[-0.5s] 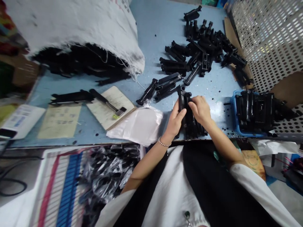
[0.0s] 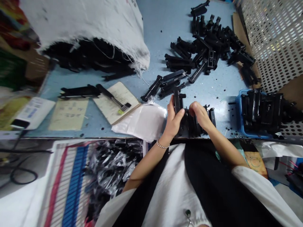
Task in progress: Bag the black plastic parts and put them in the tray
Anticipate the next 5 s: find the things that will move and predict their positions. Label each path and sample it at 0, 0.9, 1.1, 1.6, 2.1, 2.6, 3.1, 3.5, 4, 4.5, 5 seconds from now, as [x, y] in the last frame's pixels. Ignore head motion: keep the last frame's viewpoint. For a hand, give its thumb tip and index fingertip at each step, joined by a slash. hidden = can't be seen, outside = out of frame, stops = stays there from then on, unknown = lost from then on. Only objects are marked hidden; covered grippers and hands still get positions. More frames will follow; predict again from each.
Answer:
black plastic part: [178, 105] [177, 113] [178, 114] [160, 107] [156, 105] [155, 106] [147, 124] [146, 119] [70, 170] hidden hidden
black plastic part: hidden [184, 119] [182, 117] [157, 110] [154, 109] [153, 111] [145, 126] [146, 121] [72, 173] hidden hidden
black plastic part: [173, 121] [173, 121] [173, 121] [173, 121] [173, 121] [173, 121] [173, 121] [173, 121] [173, 121] [178, 120] [154, 121]
black plastic part: hidden hidden [187, 118] [187, 118] [187, 118] [187, 118] [187, 118] [187, 118] [187, 118] [187, 116] [169, 115]
clear plastic bag: hidden hidden [144, 121] [142, 122] [142, 123] [141, 123] [146, 119] [149, 116] [71, 169] hidden hidden
left hand: [183, 109]/[174, 95] [176, 115]/[173, 105] [169, 122]/[162, 115] [152, 120]/[152, 123] [136, 123]/[144, 118] [137, 126]/[145, 115] [150, 137]/[156, 119] [149, 140]/[149, 125] [102, 170]/[108, 163] [133, 137]/[131, 137] [152, 120]/[153, 122]
right hand: [190, 107]/[188, 114] [184, 131]/[184, 119] [181, 131]/[181, 125] [165, 119]/[162, 121] [160, 115]/[160, 117] [164, 119]/[162, 120] [161, 129]/[160, 134] [161, 127]/[158, 134] [175, 128]/[178, 120] [188, 125]/[192, 113] [169, 125]/[169, 123]

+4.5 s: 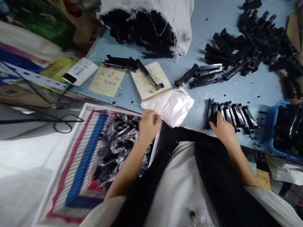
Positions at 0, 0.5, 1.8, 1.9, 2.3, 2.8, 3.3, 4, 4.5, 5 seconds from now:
black plastic part: [209, 113] [200, 105] [196, 124] [192, 121] [179, 110] [113, 127] hidden hidden hidden hidden
black plastic part: [214, 113] [206, 106] [202, 118] [198, 118] [181, 107] [115, 126] hidden hidden hidden hidden
black plastic part: [221, 111] [221, 111] [221, 111] [221, 111] [221, 111] [222, 117] [206, 105] [189, 99] [189, 113] [169, 118]
black plastic part: [227, 113] [227, 113] [227, 113] [227, 113] [227, 113] [228, 114] [204, 108] [185, 101] [185, 117] [162, 118]
clear plastic bag: [171, 107] [173, 106] [174, 105] [173, 104] [178, 107] [113, 125] hidden hidden hidden hidden
clear plastic bag: hidden hidden hidden hidden hidden [169, 107] [171, 106] [173, 107] [177, 104] [163, 115]
left hand: [159, 119]/[156, 118] [181, 107]/[180, 110] [177, 115]/[183, 100] [177, 116]/[183, 99] [185, 134]/[192, 124] [124, 130]/[122, 132] [181, 109]/[180, 111] [167, 106]/[173, 106] [178, 118]/[187, 110] [167, 137]/[172, 132]
right hand: [212, 122]/[218, 112] [201, 116]/[199, 114] [202, 127]/[195, 128] [198, 128]/[192, 128] [190, 127]/[187, 124] [226, 126]/[230, 120] [208, 115]/[207, 111] [189, 107]/[189, 107] [193, 123]/[187, 123] [182, 135]/[176, 129]

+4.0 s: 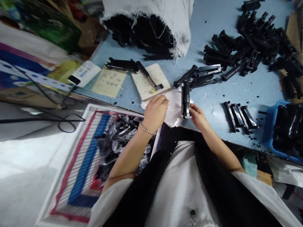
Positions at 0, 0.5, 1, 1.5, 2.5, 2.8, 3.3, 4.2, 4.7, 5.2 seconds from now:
black plastic part: [187, 99] [187, 113] [167, 117] hidden hidden hidden hidden hidden hidden hidden
black plastic part: [183, 101] [183, 117] [162, 118] hidden hidden hidden hidden hidden hidden hidden
black plastic part: [230, 117] [230, 117] [230, 117] [231, 117] [194, 100] [188, 102] [190, 118] [94, 154] hidden hidden
black plastic part: [237, 115] [237, 115] [237, 115] [236, 113] [201, 98] [193, 102] [197, 115] [97, 151] hidden hidden
black plastic part: [243, 119] [243, 119] [243, 119] [243, 119] [243, 119] [243, 119] [243, 119] [241, 119] [209, 108] [193, 97]
black plastic part: [249, 117] [249, 117] [249, 117] [249, 117] [249, 117] [249, 117] [249, 117] [248, 116] [211, 110] [199, 96]
clear plastic bag: [173, 107] [177, 105] [163, 115] [113, 119] hidden hidden hidden hidden hidden hidden
clear plastic bag: hidden hidden hidden [171, 107] [173, 105] [172, 107] [174, 107] [89, 153] hidden hidden
left hand: [166, 106]/[172, 107] [176, 118]/[185, 110] [165, 136]/[170, 131] [115, 124]/[117, 124] [180, 109]/[176, 108] [170, 108]/[173, 108] [166, 110]/[175, 98] [123, 141]/[116, 146] [177, 114]/[176, 112] [176, 108]/[178, 108]
right hand: [187, 108]/[187, 107] [191, 123]/[185, 122] [179, 134]/[174, 128] [234, 116]/[234, 111] [199, 109]/[195, 111] [190, 108]/[190, 109] [195, 121]/[189, 124] [244, 120]/[246, 113] [212, 116]/[210, 113] [194, 107]/[192, 109]

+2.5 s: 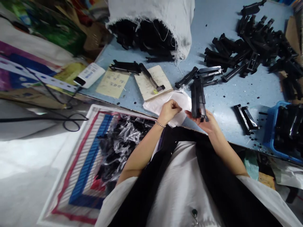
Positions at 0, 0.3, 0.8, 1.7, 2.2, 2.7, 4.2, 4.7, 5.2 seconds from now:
black plastic part: [195, 100] [189, 102] [191, 117] [98, 153] hidden hidden hidden hidden hidden
black plastic part: [201, 98] [194, 102] [197, 114] [100, 150] hidden hidden hidden hidden hidden
black plastic part: [242, 120] [242, 120] [242, 120] [242, 119] [210, 108] [194, 97] hidden hidden hidden
black plastic part: [250, 118] [250, 118] [250, 118] [249, 116] [212, 111] [200, 96] hidden hidden hidden
clear plastic bag: [174, 106] [173, 107] [175, 107] [92, 152] hidden hidden hidden hidden hidden
black plastic part: hidden hidden hidden [206, 83] [206, 83] [206, 83] [201, 85] [194, 105] [215, 111]
left hand: [181, 109]/[177, 108] [171, 108]/[174, 108] [167, 110]/[176, 99] [125, 140]/[118, 145] [178, 114]/[177, 113] [177, 108]/[179, 108] unknown
right hand: [200, 109]/[196, 111] [191, 108]/[191, 109] [196, 121]/[190, 124] [244, 120]/[246, 113] [212, 116]/[210, 113] [195, 107]/[193, 109] [209, 85]/[207, 75] [202, 110]/[199, 106] [227, 109]/[220, 112]

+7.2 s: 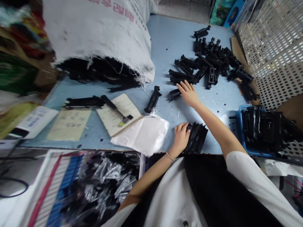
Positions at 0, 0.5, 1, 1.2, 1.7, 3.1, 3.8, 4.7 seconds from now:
black plastic part: [176, 94] [177, 119] [178, 122] [175, 119] [183, 134] [183, 134] hidden hidden
black plastic part: hidden [181, 84] [181, 84] [181, 84] [179, 86] [173, 127] [178, 137] hidden
black plastic part: hidden hidden hidden hidden [182, 77] [183, 80] [172, 111] hidden
left hand: [188, 129]/[187, 123] [177, 110]/[180, 113] [177, 112]/[182, 117] [179, 114]/[175, 112] [182, 121]/[179, 113] [173, 125]/[174, 121] [172, 112]/[176, 103] unknown
right hand: [181, 93]/[178, 87] [184, 116]/[182, 113] [182, 138]/[184, 133] [178, 125]/[181, 127] [188, 89]/[186, 87] [185, 88]/[184, 88] [184, 117]/[180, 120] [180, 132]/[182, 133]

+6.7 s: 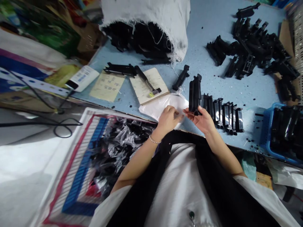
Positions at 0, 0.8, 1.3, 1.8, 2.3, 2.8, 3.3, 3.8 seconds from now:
black plastic part: [192, 96] [188, 100] [189, 97] [185, 101] [182, 124] [162, 112] hidden hidden
black plastic part: [197, 94] [193, 97] [194, 95] [190, 97] [186, 118] [166, 111] hidden hidden
clear plastic bag: [168, 109] [167, 110] [167, 110] [170, 112] [173, 110] [166, 110] [102, 142] hidden
left hand: [180, 115]/[179, 116] [173, 111]/[175, 113] [175, 112]/[175, 115] [169, 112]/[170, 112] [165, 117]/[171, 104] [169, 136]/[175, 126] [126, 136]/[123, 141] [178, 113]/[178, 115]
right hand: [197, 106]/[190, 108] [193, 109]/[188, 110] [195, 107]/[188, 110] [189, 106]/[186, 109] [197, 124]/[187, 133] [172, 144]/[169, 125] [210, 116]/[211, 113] [204, 112]/[204, 108]

